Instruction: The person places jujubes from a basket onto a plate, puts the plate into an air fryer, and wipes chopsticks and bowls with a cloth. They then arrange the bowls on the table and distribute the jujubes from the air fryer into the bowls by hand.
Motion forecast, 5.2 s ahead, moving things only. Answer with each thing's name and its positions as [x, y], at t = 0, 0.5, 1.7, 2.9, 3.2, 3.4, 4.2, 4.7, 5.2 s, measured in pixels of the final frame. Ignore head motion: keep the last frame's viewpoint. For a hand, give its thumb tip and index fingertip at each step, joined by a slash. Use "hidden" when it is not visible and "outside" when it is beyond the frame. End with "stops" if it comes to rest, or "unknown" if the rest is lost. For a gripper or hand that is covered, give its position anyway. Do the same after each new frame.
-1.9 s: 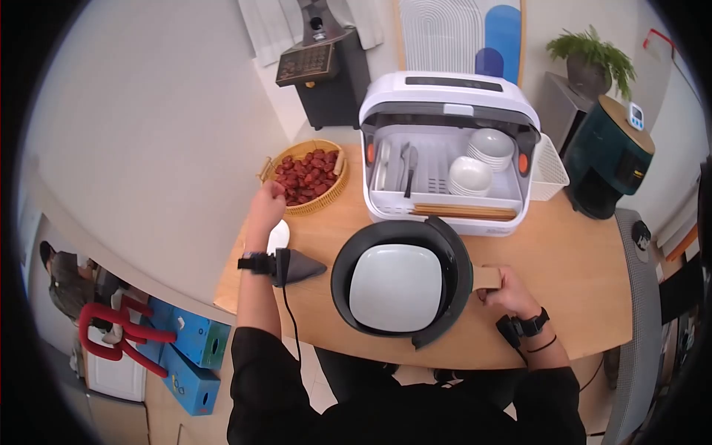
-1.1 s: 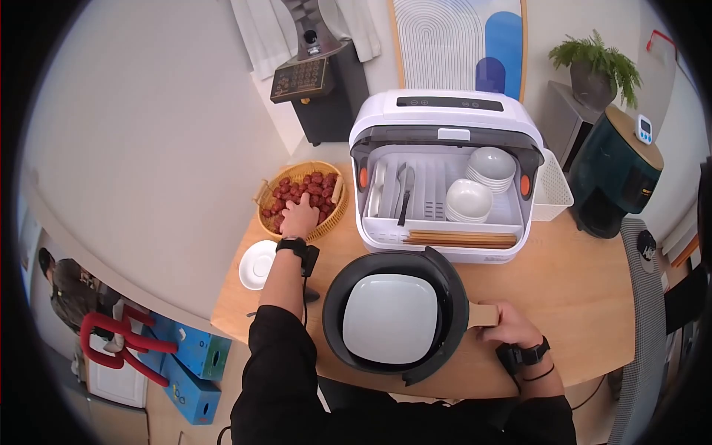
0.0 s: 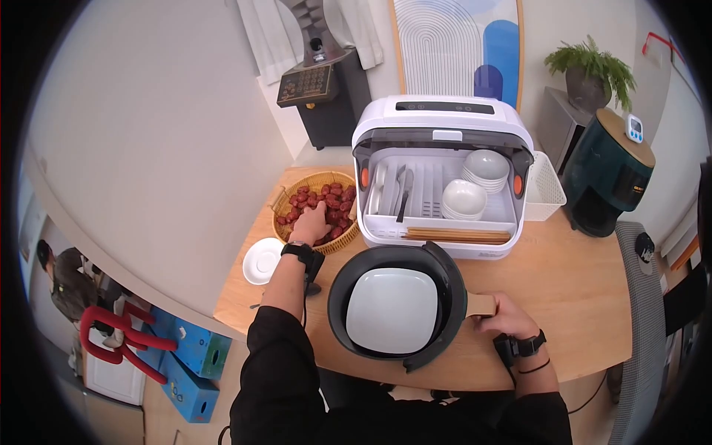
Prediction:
red jujubes: [318, 208] [311, 200] [320, 205] [321, 214] [311, 206] [336, 213] [325, 205] [316, 209] [316, 215]
left hand: [330, 229]/[322, 209] [318, 213]/[309, 195] [340, 222]/[318, 221] [333, 234]/[324, 216] [322, 215]/[312, 206] [351, 227]/[345, 219] [323, 221]/[300, 203] [324, 222]/[308, 206] [322, 230]/[311, 217]

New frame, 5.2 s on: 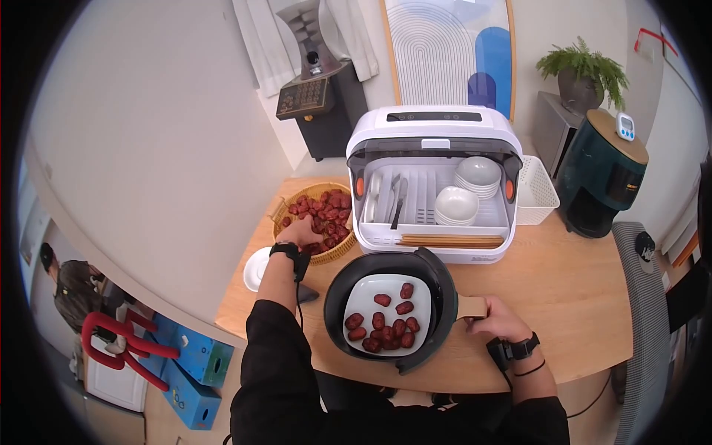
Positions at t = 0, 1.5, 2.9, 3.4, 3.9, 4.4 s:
red jujubes: [314, 224] [321, 216] [319, 228] [321, 213] [327, 207] [328, 215]
left hand: [320, 238]/[309, 225] [330, 240]/[304, 234] [330, 233]/[313, 229] [375, 267]/[366, 254] [356, 209]/[348, 191] [338, 223]/[333, 207]

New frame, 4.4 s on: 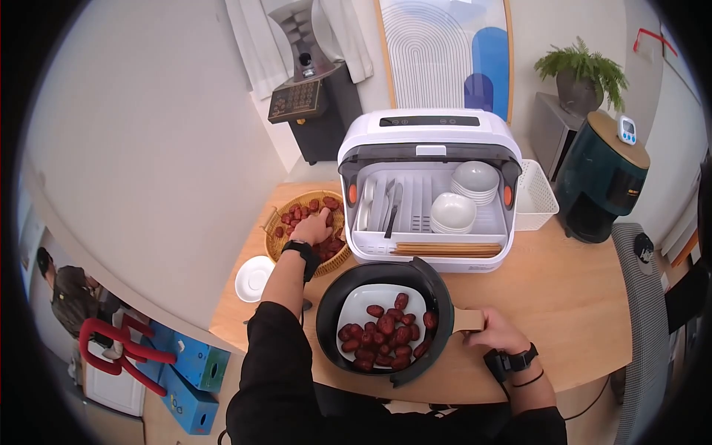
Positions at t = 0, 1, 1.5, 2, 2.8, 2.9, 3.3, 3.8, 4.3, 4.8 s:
red jujubes: [320, 222] [389, 311] [312, 229] [329, 239] [331, 241] [328, 243] [327, 247] [314, 223] [314, 223] [333, 233]
left hand: [331, 230]/[326, 213] [382, 323]/[400, 298] [313, 236]/[295, 231] [339, 251]/[326, 240] [334, 256]/[329, 243] [332, 257]/[329, 246] [339, 263]/[338, 249] [321, 249]/[312, 238] [319, 243]/[321, 221] [339, 252]/[342, 230]

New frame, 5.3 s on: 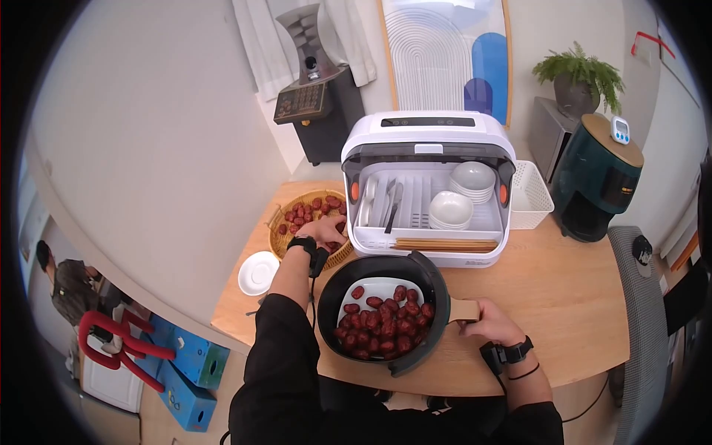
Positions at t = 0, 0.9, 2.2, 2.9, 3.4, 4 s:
red jujubes: [336, 229] [329, 219] [321, 203] [323, 210] [318, 231] [318, 247]
left hand: [350, 243]/[350, 223] [337, 230]/[334, 216] [326, 207]/[319, 192] [335, 209]/[323, 200] [326, 237]/[318, 228] [322, 253]/[317, 244]

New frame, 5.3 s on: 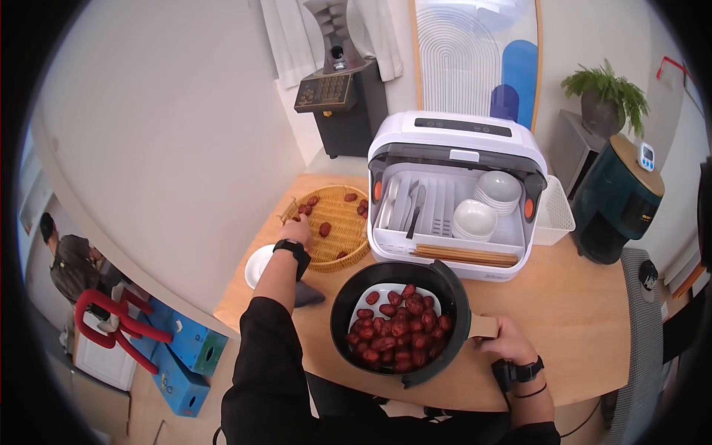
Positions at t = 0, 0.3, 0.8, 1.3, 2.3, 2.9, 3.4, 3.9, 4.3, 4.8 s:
red jujubes: [301, 212] [309, 206] [324, 201] [329, 200] [342, 203] [356, 223] [351, 238] [342, 201] [360, 207] [359, 216]
left hand: [307, 244]/[300, 216] [314, 227]/[303, 200] [323, 215]/[323, 200] [326, 215]/[327, 201] [357, 247]/[362, 233] [362, 229]/[357, 211] [359, 253]/[361, 239] [346, 252]/[342, 245] [361, 225]/[361, 204] [374, 222]/[370, 206]

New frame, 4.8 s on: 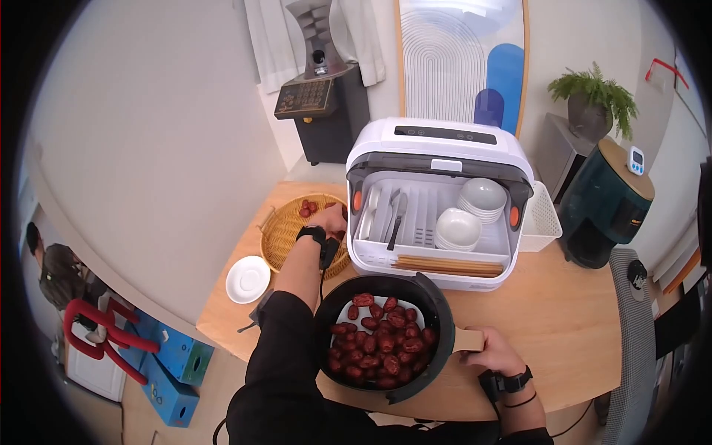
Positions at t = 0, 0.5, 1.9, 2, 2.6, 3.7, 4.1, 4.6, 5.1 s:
black air fryer basket with tan handle: [384, 336] [382, 336] [383, 336] [383, 335] [383, 334] [391, 369] [423, 367] [429, 371] [547, 366]
white square plate: [378, 337] [378, 337] [378, 337] [378, 337] [378, 337] [385, 362] [417, 363] [420, 365] hidden
red jujubes: [339, 226] [342, 227] [314, 206] [317, 207] [324, 227] [386, 380] [418, 381] [425, 379] [547, 361]
left hand: [355, 232]/[350, 215] [353, 235]/[358, 221] [325, 216]/[298, 202] [330, 213]/[301, 200] [333, 224]/[327, 223] [328, 342]/[327, 329] [357, 349]/[359, 331] [371, 346]/[362, 341] [453, 308]/[442, 317]
right hand: [461, 361]/[461, 350] [462, 362]/[458, 349] [461, 362]/[462, 350] [461, 362]/[463, 350] [460, 362]/[460, 349] [461, 400]/[460, 388] [492, 397]/[494, 386] [490, 407]/[496, 398] [572, 418]/[577, 412]

